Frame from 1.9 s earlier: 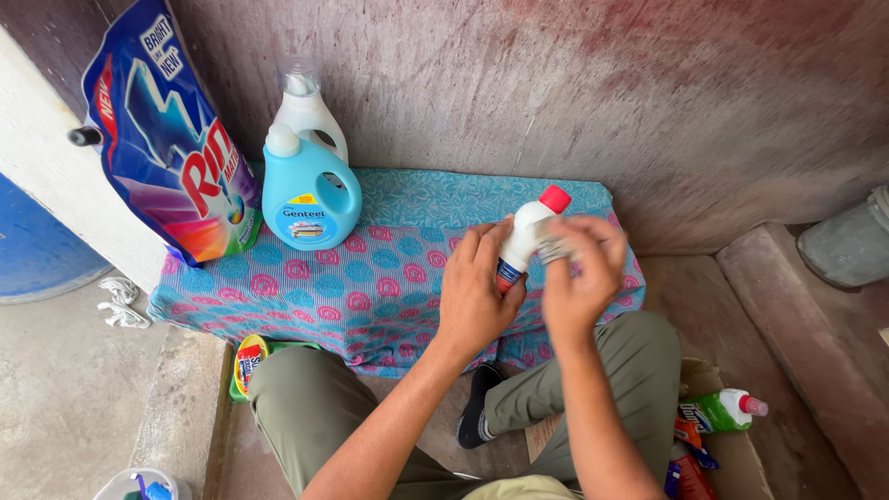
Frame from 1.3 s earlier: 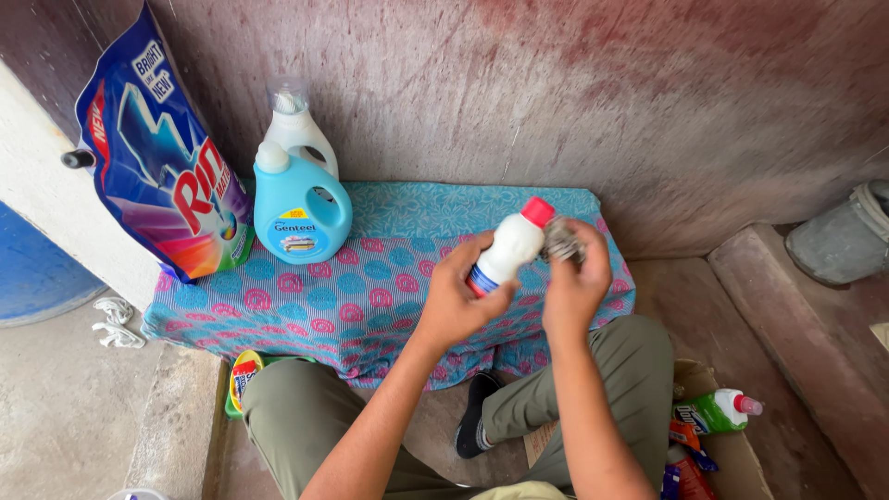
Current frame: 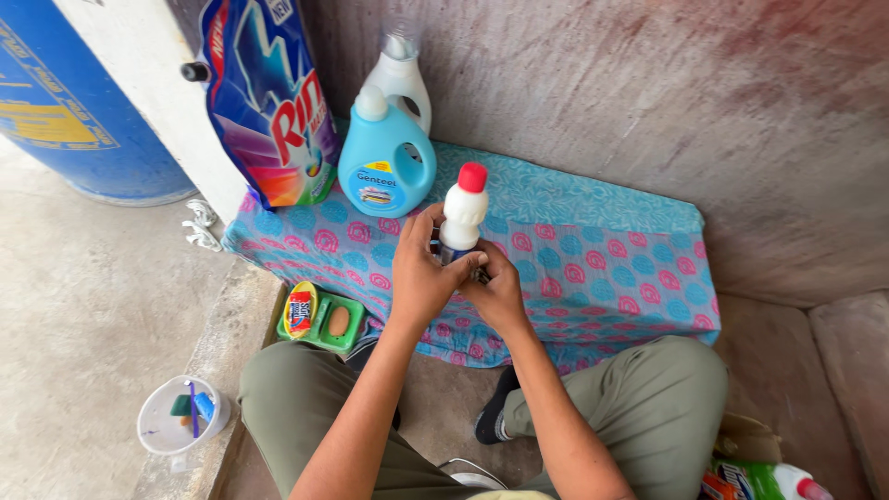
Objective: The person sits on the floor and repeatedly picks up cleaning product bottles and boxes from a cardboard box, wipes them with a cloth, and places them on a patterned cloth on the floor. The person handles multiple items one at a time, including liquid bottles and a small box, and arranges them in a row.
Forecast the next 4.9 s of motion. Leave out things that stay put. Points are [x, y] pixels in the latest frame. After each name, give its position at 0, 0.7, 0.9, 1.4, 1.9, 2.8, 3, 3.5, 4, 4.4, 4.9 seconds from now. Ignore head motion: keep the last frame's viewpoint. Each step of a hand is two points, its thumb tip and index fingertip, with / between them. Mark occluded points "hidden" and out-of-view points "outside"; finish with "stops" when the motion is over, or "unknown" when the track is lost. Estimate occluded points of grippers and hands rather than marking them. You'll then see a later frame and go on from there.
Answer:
small white bottle with red cap: [463, 215] [465, 194] [482, 199] [474, 154] [466, 145] [476, 211] [489, 223] stops
grey striped wiping rag: [481, 274] [482, 253] [486, 253] [479, 180] [469, 179] [486, 243] [518, 248] [779, 458] hidden hidden hidden
left hand: [480, 260]/[447, 210] [442, 229]/[444, 202] [456, 232]/[460, 210] [499, 255]/[477, 229] [505, 277]/[480, 245] [519, 341]/[498, 319] [517, 333]/[498, 308] [678, 351]/[694, 336] [715, 426]/[717, 402] [722, 404]/[719, 382] [719, 407]/[719, 386]
right hand: [453, 273]/[460, 241] [459, 243]/[463, 212] [463, 245]/[468, 214] [455, 182]/[471, 155] [450, 183]/[467, 158] [461, 248]/[474, 221] [494, 254]/[514, 214] [821, 439]/[793, 430] outside/[647, 489] [617, 492]/[632, 494] outside

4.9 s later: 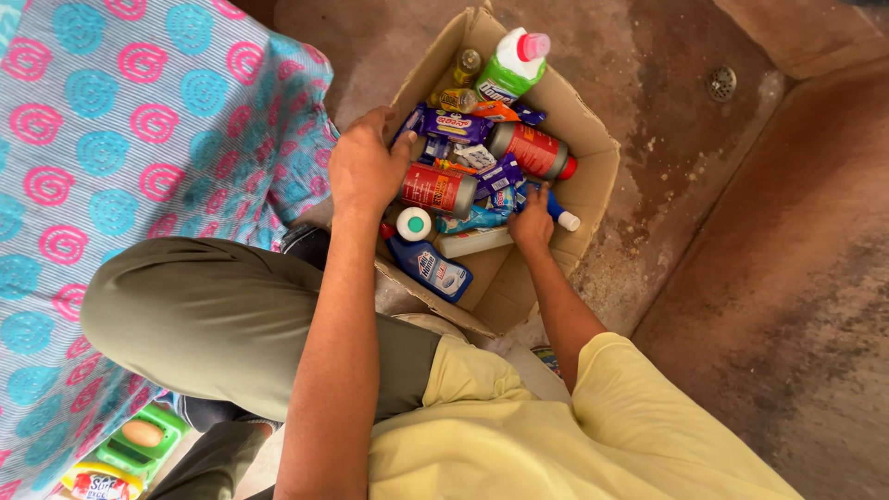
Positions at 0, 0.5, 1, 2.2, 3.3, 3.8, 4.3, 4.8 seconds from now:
grey striped wiping rag: hidden hidden hidden [166, 277] outside outside outside outside
light blue Crisp & Shine bottle: [475, 218] [475, 218] [454, 205] outside outside outside outside outside
left hand: [411, 136]/[390, 109] [410, 140]/[393, 119] [405, 146]/[387, 127] outside outside outside outside outside/[5, 476]
right hand: [515, 216]/[530, 185] [489, 217]/[505, 205] [461, 199]/[468, 184] [150, 215]/[127, 252] outside outside outside outside

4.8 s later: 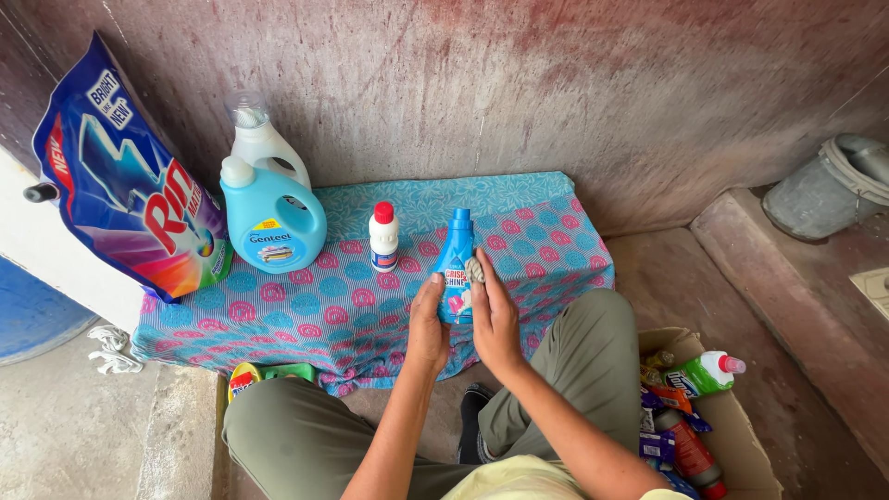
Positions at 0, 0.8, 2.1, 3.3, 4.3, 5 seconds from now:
grey striped wiping rag: [474, 269] [487, 259] [493, 293] [482, 257] [457, 297] [453, 287]
light blue Crisp & Shine bottle: [457, 269] [470, 269] [464, 257] [473, 276] [438, 267] [427, 273]
left hand: [434, 277]/[453, 273] [470, 289]/[458, 257] [457, 287]/[441, 247] [468, 306]/[470, 268] [416, 276]/[444, 275] [404, 283]/[410, 261]
right hand: [475, 285]/[480, 251] [491, 272]/[492, 243] [494, 287]/[484, 271] [468, 265]/[489, 216] [454, 310]/[460, 273] [448, 302]/[458, 260]

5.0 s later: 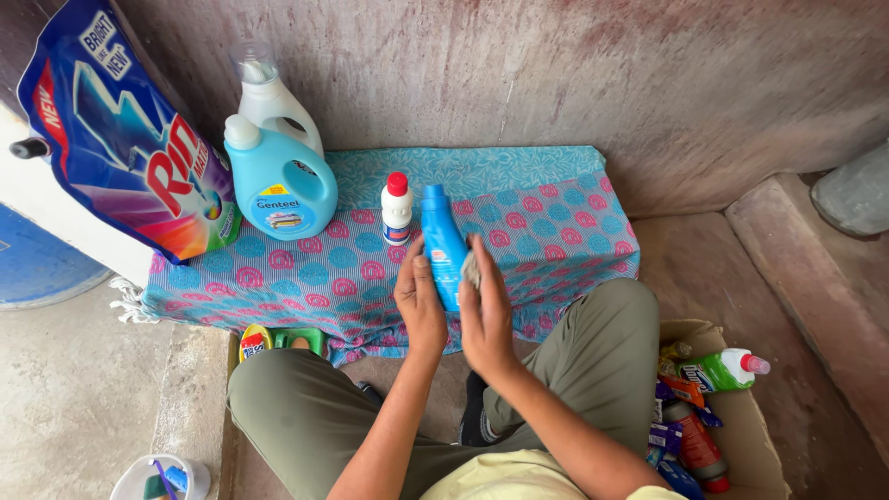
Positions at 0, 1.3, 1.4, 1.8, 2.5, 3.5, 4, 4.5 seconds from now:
grey striped wiping rag: [471, 268] hidden hidden [499, 231] [378, 288] [310, 257] [310, 257] [345, 274]
light blue Crisp & Shine bottle: [444, 250] [449, 251] [456, 261] [467, 282] [341, 260] [273, 241] [271, 242] [267, 251]
left hand: [420, 259]/[428, 237] [448, 276]/[464, 254] [454, 283]/[472, 262] [443, 294]/[478, 277] [316, 280]/[322, 265] [262, 284]/[248, 255] [255, 285]/[248, 258] [167, 260]/[167, 252]
right hand: [465, 284]/[479, 240] [452, 243]/[464, 194] [458, 228]/[471, 181] [511, 189]/[489, 191] [350, 302]/[351, 279] [288, 270]/[289, 251] [290, 270]/[288, 250] [320, 289]/[319, 269]

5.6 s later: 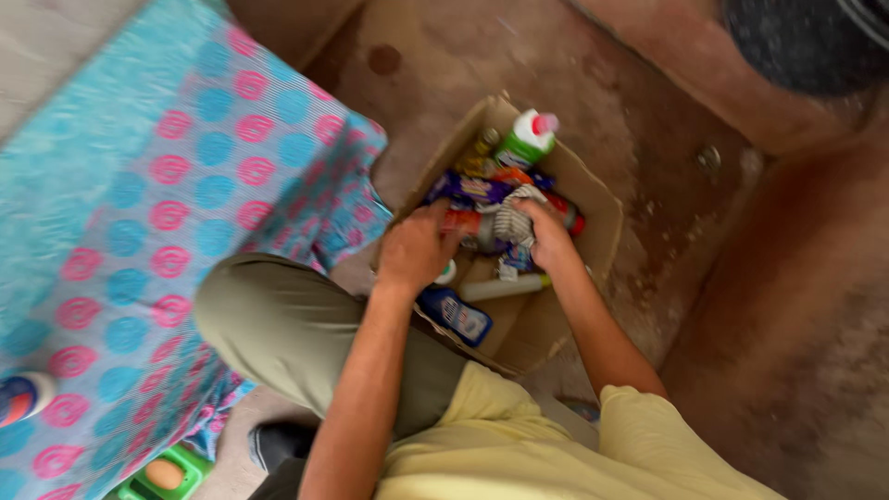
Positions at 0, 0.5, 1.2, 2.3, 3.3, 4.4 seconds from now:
grey striped wiping rag: [515, 218] [518, 277] hidden [527, 206] [495, 231] [502, 214]
flat pale yellow bottle: [500, 287] [489, 272] [489, 260] [489, 260] hidden hidden
grey bottle with red label and cap: [561, 212] [561, 212] [561, 212] [538, 179] [514, 269] [500, 271]
left hand: [468, 235]/[457, 210] [433, 221]/[416, 208] [422, 225]/[405, 206] [422, 228]/[405, 209] [425, 230]/[406, 212] [457, 232]/[441, 208]
right hand: [518, 201]/[514, 197] [517, 288]/[514, 266] [544, 253]/[552, 246] [523, 222]/[535, 179] [490, 242]/[483, 232] [494, 204]/[502, 202]

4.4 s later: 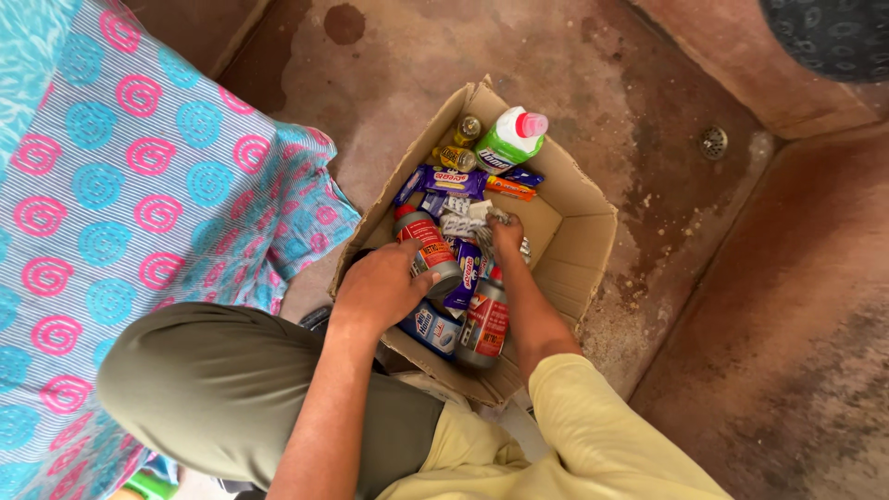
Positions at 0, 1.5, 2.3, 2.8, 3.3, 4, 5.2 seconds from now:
grey striped wiping rag: [496, 218] outside outside outside outside outside outside
left hand: [435, 276]/[417, 243] outside outside outside outside outside outside
right hand: [487, 208]/[497, 205] outside outside outside outside outside outside

